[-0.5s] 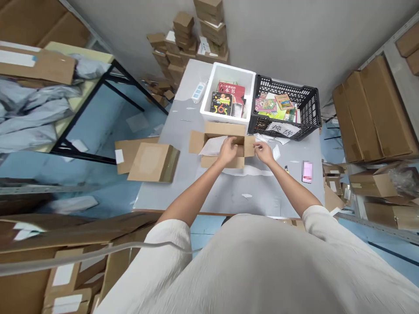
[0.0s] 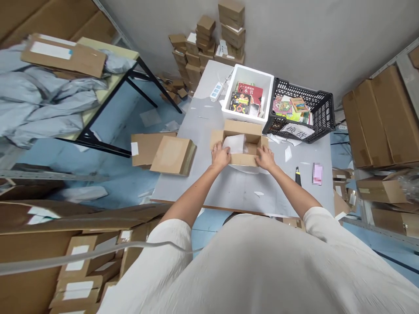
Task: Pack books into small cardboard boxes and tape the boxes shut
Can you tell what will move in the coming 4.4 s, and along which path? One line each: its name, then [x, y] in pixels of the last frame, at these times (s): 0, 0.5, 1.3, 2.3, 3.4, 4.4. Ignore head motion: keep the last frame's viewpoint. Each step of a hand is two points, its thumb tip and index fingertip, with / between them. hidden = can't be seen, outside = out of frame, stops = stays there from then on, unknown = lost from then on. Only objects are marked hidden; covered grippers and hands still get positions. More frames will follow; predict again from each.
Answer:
open cardboard box with white packing paper: [241, 145] [241, 147] [260, 151] [357, 171] hidden hidden
left hand: [230, 155]/[232, 150] [230, 159]/[231, 157] [247, 164]/[247, 157] [328, 174]/[330, 166] [303, 172]/[307, 164] [247, 172]/[251, 162]
right hand: [256, 158]/[256, 149] [256, 162]/[257, 153] [272, 169]/[272, 158] [347, 190]/[349, 186] [317, 180]/[315, 173] [262, 172]/[259, 166]

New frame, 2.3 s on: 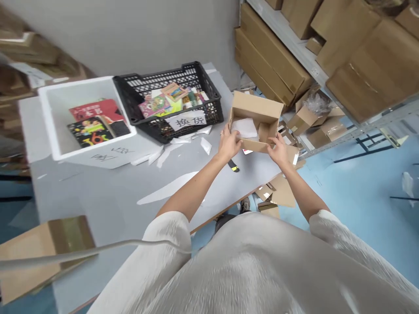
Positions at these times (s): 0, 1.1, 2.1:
left hand: [243, 141]/[240, 133] [223, 155]/[224, 144] [160, 199]/[161, 186]
right hand: [266, 144]/[267, 139] [243, 152]/[239, 146] [181, 186]/[177, 181]

